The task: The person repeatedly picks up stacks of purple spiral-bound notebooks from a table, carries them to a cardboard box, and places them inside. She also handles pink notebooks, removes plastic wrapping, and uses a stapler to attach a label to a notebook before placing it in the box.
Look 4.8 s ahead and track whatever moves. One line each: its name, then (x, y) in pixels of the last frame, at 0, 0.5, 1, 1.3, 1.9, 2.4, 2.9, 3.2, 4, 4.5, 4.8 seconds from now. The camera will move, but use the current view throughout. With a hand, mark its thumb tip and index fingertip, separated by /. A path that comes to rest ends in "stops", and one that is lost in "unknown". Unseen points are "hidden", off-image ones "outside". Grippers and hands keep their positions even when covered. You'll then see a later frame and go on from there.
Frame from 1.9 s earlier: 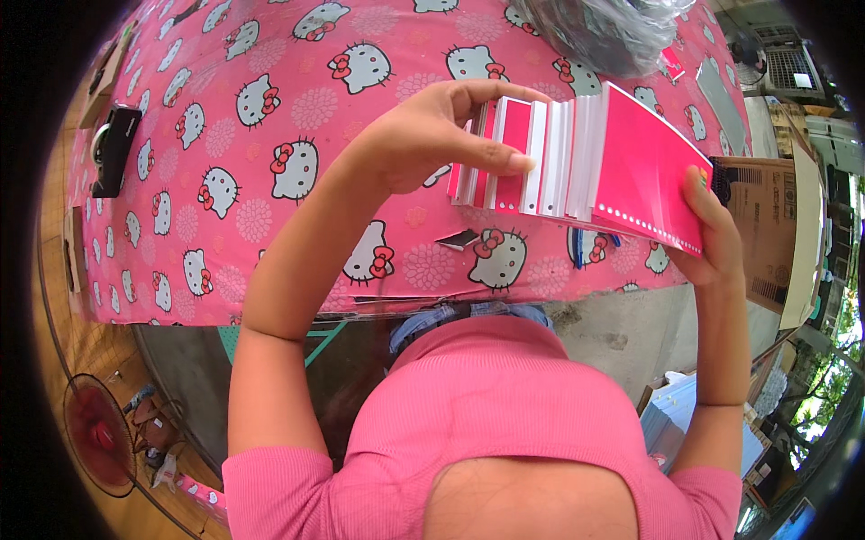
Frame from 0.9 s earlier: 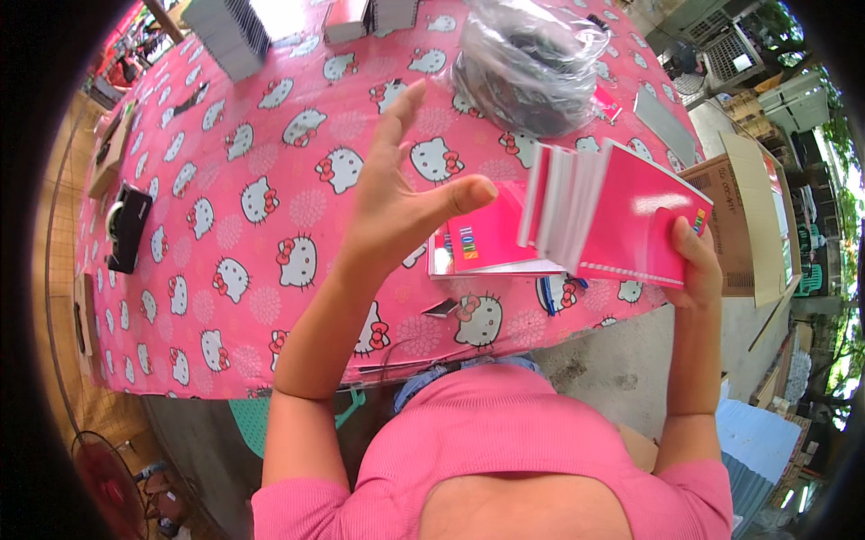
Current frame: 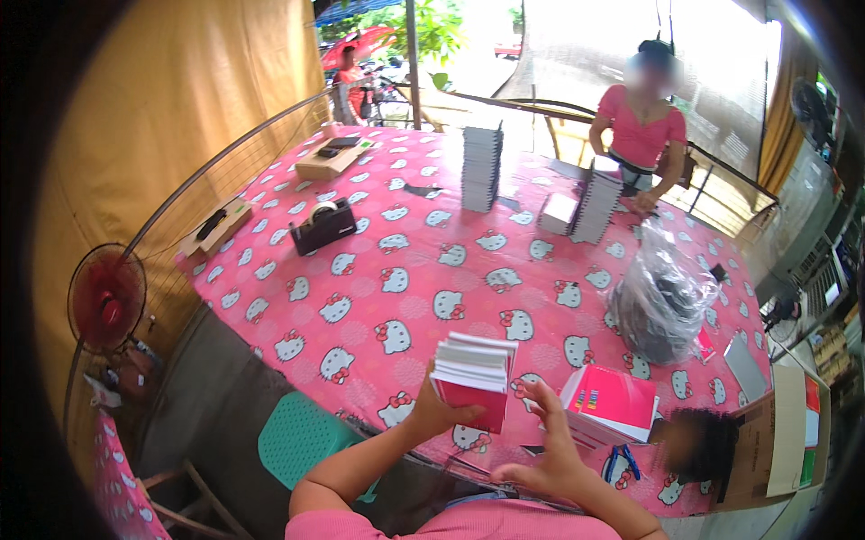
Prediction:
stack of unbound pink notebooks: (473, 378) (489, 417) (477, 414) (450, 430) (559, 398) (612, 394) (638, 419) stops
pink notebook: hidden hidden hidden hidden hidden hidden (666, 393) (646, 390) (645, 381) stops
black spiral binding coil: hidden hidden hidden hidden hidden hidden hidden hidden hidden (700, 398) (678, 404)
left hand: (485, 412)/(466, 362) (489, 449)/(465, 400) (471, 438)/(465, 382) (443, 453)/(427, 395) (513, 403)/(501, 355) (588, 375)/(572, 352) (601, 371)/(582, 325) (645, 398)/(667, 368) (667, 396)/(668, 382) (663, 400)/(663, 390) (664, 402)/(662, 391)
right hand: (491, 478)/(544, 382) (471, 457)/(508, 372) (464, 442)/(492, 387) (456, 460)/(480, 411) (554, 430)/(625, 371) (645, 393)/(666, 378) (680, 397)/(695, 391) (643, 404)/(661, 398) (684, 429)/(690, 423) (700, 398)/(703, 391) (683, 398)/(688, 387)

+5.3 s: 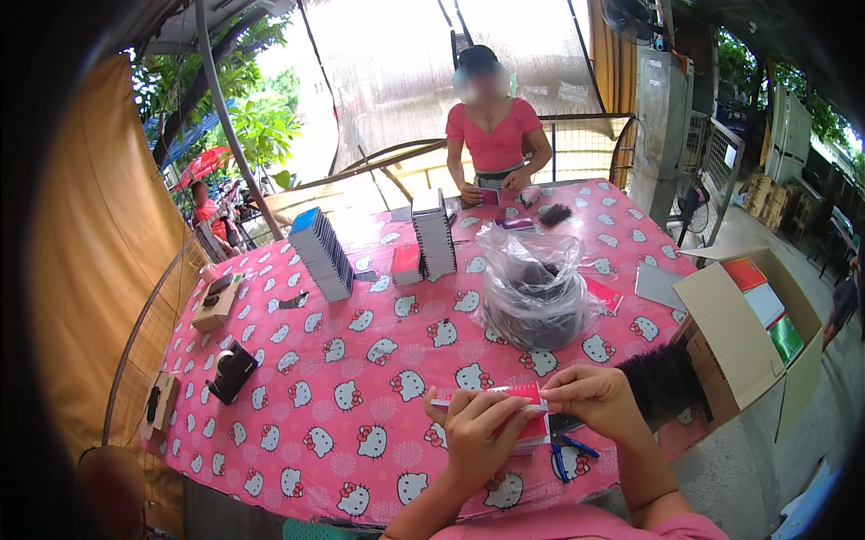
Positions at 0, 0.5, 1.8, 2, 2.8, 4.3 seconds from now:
pink notebook: (493, 405) (489, 402) (517, 402) stops
black spiral binding coil: (554, 405) (563, 395) (556, 396) (562, 398) (528, 394) (508, 397)
left hand: (528, 410)/(520, 399) (524, 405)/(519, 394) (533, 405)/(529, 394) (534, 407)/(532, 397) (531, 404)/(520, 373) (512, 405)/(493, 387)
right hand: (554, 405)/(547, 391) (555, 403)/(548, 392) (547, 403)/(551, 390) (576, 394)/(582, 375) (545, 424)/(545, 391) (529, 425)/(530, 385)

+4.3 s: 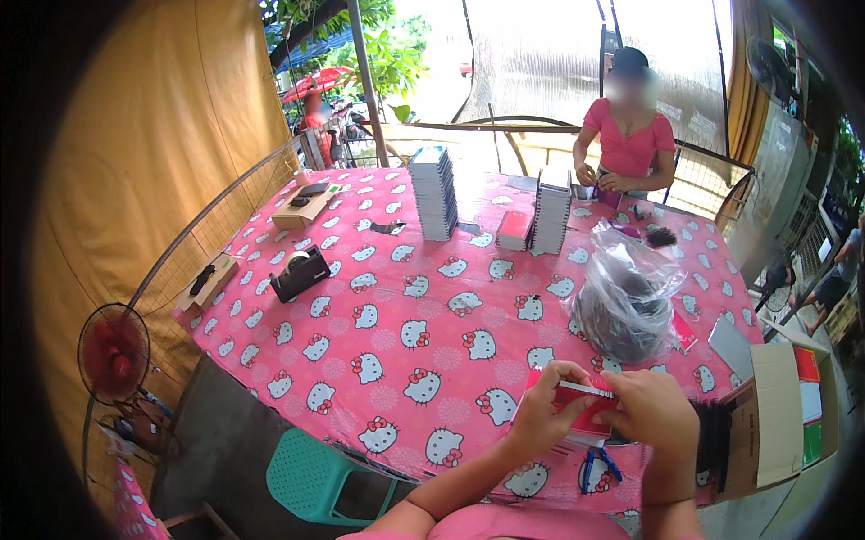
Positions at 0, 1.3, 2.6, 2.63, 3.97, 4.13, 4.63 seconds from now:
pink notebook: (589, 402) (609, 386) (465, 397) stops
pink notebook: hidden hidden (543, 400) (543, 400) (563, 388) (567, 387) (571, 386)
black spiral binding coil: (592, 390) (619, 388) (449, 390) stops
black spiral binding coil: hidden hidden hidden hidden (629, 433) (621, 443) (649, 406)
left hand: (586, 400)/(579, 377) (588, 408)/(584, 396) (436, 398)/(421, 396) (436, 394)/(421, 389) (600, 402)/(606, 388) (605, 407)/(610, 391) (615, 404)/(613, 389)
right hand: (601, 424)/(616, 386) (591, 462)/(614, 451) (578, 472)/(597, 456) (582, 469)/(602, 454) (630, 444)/(643, 394) (605, 457)/(629, 394) (644, 402)/(649, 395)

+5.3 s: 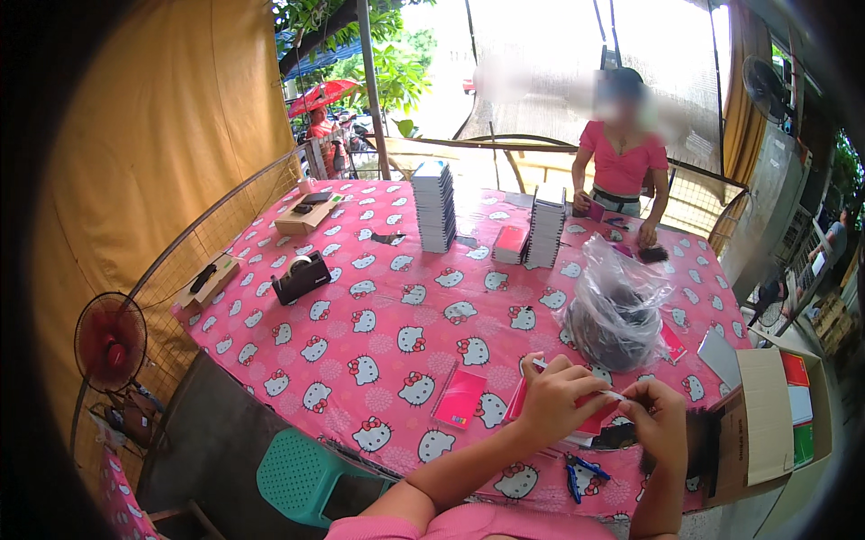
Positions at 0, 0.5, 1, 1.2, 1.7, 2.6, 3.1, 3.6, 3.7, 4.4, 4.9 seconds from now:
pink notebook: (584, 391) (598, 377) (591, 382) (585, 387) (589, 398) (592, 397) (568, 404) (566, 404) (557, 409) (548, 409) (569, 379)
black spiral binding coil: (630, 401) (628, 395) (620, 394) (612, 393) (628, 400) (601, 391) (584, 382) (579, 367) (568, 377) (556, 378) (606, 382)
left hand: (608, 398)/(604, 388) (609, 395)/(604, 386) (604, 394)/(605, 386) (602, 396)/(604, 388) (606, 400)/(608, 382) (598, 398)/(599, 372) (567, 390)/(567, 366) (565, 384)/(560, 357) (564, 386)/(559, 358) (546, 389)/(546, 364) (574, 416)/(575, 404)
right hand: (622, 403)/(628, 396) (629, 396)/(634, 384) (622, 394)/(629, 390) (619, 394)/(624, 395) (629, 417)/(641, 395) (597, 422)/(614, 397) (585, 415)/(598, 386) (576, 410)/(593, 377) (572, 410)/(589, 375) (551, 418)/(573, 389) (575, 475)/(594, 460)

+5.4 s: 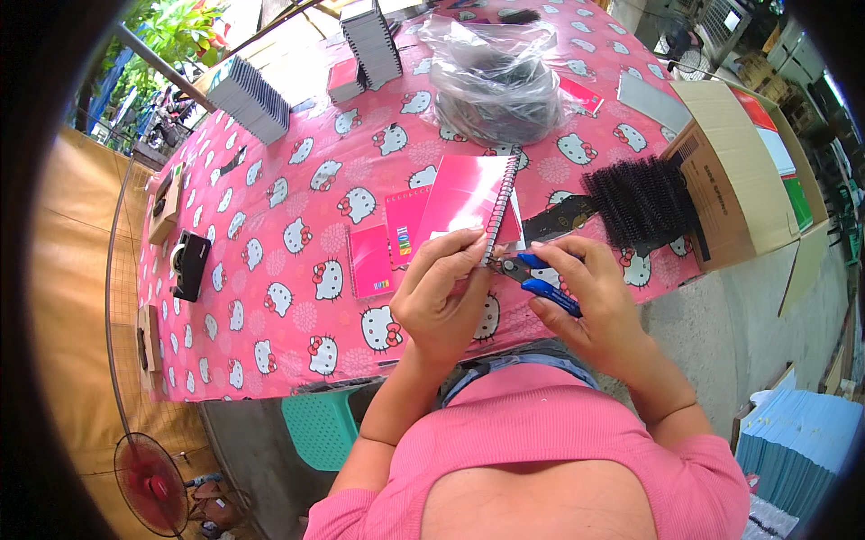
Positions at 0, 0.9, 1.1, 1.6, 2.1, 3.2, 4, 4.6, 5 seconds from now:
pink notebook: (370, 261) (370, 261) (377, 254) (393, 0) (450, 6) (466, 22) stops
pink notebook: (466, 207) (380, 255) (375, 250) (387, 6) (444, 9) (461, 25) stops
blue-handled cutting pliers: (538, 278) (537, 305) (573, 271) (552, 49) (505, 19) (518, 23) (518, 24) (513, 40) (508, 29)
black spiral binding coil: (501, 205) (359, 254) (355, 245) (392, 5) (448, 10) (464, 26) stops
left hand: (486, 258)/(480, 242) (381, 271)/(348, 276) (371, 257)/(358, 253) (378, 36)/(374, 21) (438, 32)/(432, 21) (438, 55)/(443, 36) (433, 60)/(442, 37) stops
right hand: (538, 305)/(542, 249) (540, 317)/(541, 291) (568, 280)/(571, 260) (549, 59)/(556, 51) (500, 26)/(508, 12) (507, 31)/(531, 28) (513, 34)/(528, 21) (505, 20)/(509, 47) (504, 39)/(519, 23)

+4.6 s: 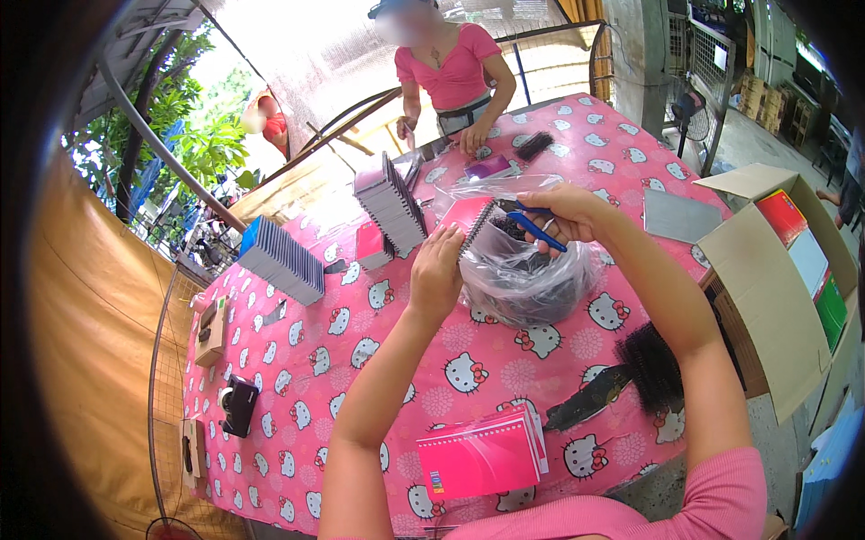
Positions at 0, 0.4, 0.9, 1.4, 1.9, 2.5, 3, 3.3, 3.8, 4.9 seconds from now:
pink notebook: (472, 224) (468, 226) (454, 234) (399, 470) (414, 518) (409, 460) hidden hidden hidden hidden
pink notebook: (466, 221) (465, 224) (449, 234) (396, 471) (408, 524) (400, 469) outside stops
blue-handled cutting pliers: (530, 221) (523, 205) (539, 247) (591, 450) stops
black spiral binding coil: (477, 227) (473, 229) (453, 236) (380, 473) (395, 516) (419, 461) outside stops
left hand: (455, 258)/(459, 232) (453, 260)/(455, 233) (440, 260)/(434, 234) (398, 485)/(380, 478) (404, 525)/(392, 509) (398, 468)/(384, 459) outside unknown
right hand: (518, 199)/(527, 225) (521, 219)/(533, 192) (536, 263)/(543, 248) (573, 499)/(565, 475) (430, 506)/(416, 493) (417, 471)/(428, 435) (704, 370)/(740, 337) (659, 378)/(677, 356) (624, 361)/(635, 349) (631, 346)/(640, 336)

